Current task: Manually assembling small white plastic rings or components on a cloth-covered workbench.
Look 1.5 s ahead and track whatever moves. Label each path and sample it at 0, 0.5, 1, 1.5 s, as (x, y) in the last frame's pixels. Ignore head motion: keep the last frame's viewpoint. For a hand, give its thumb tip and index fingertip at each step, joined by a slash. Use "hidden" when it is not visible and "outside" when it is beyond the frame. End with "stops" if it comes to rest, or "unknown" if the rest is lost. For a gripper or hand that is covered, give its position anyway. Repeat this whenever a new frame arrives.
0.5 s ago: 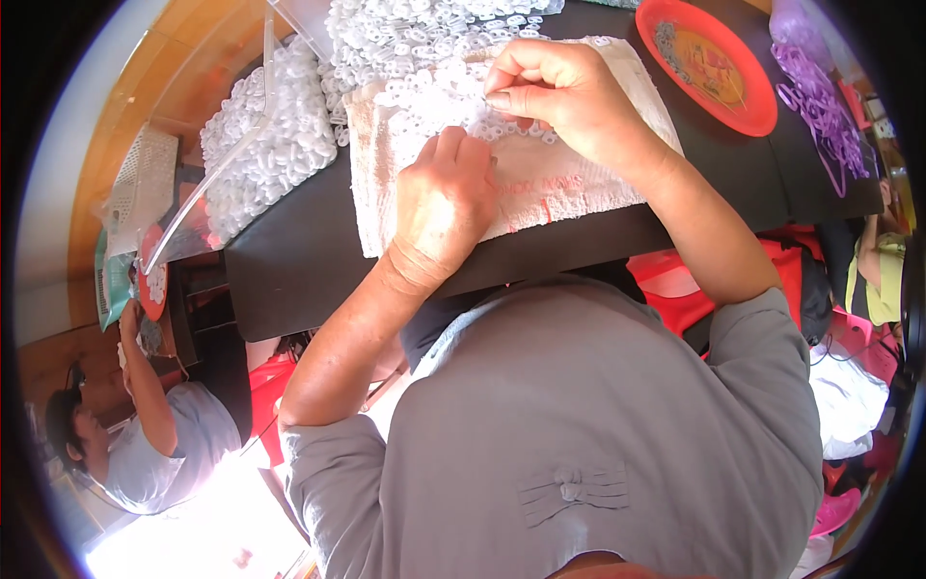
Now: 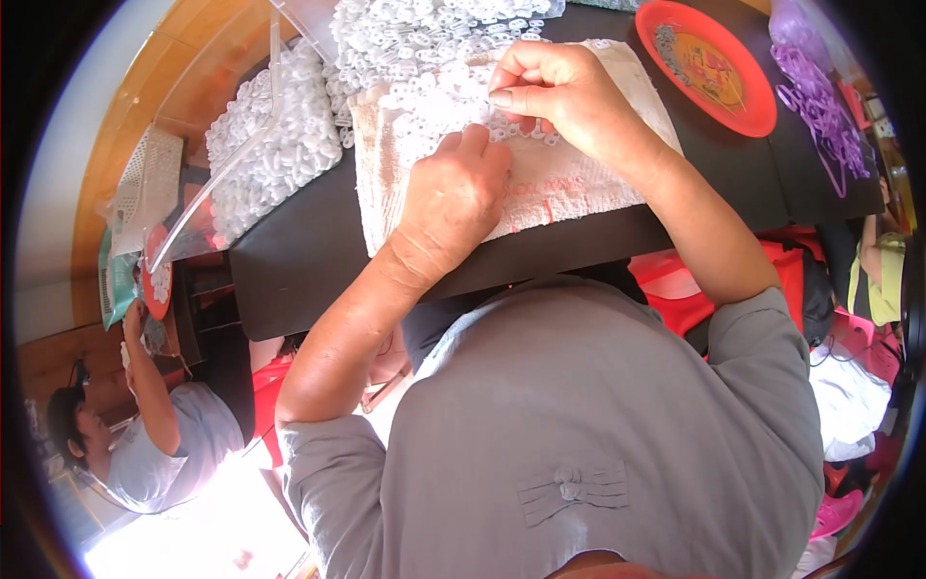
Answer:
left hand: (493, 170)/(490, 170) (494, 104)/(498, 105) (507, 108)/(496, 105) (479, 91)/(484, 98)
right hand: (497, 94)/(499, 96) (509, 79)/(507, 83) (504, 79)/(501, 84) (497, 91)/(496, 84)

